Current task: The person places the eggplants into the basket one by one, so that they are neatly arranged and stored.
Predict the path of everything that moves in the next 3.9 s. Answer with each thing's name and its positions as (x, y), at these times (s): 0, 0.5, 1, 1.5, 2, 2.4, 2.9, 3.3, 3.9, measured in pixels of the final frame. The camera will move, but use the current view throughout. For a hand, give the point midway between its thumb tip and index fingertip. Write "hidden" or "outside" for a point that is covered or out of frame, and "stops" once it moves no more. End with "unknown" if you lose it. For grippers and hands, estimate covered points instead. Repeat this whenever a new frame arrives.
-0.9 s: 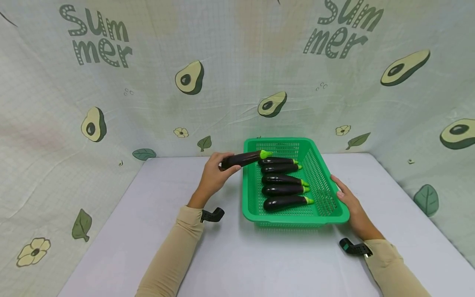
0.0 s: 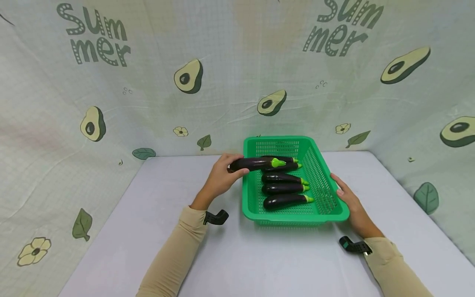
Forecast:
dark purple eggplant with green stem: (255, 164) (264, 166) (273, 166) (283, 173) (288, 178) (289, 186) (291, 194) (289, 209) (289, 209)
left hand: (247, 163) (255, 166) (264, 169) (274, 174) (280, 181) (281, 188) (283, 195) (284, 198) (263, 170)

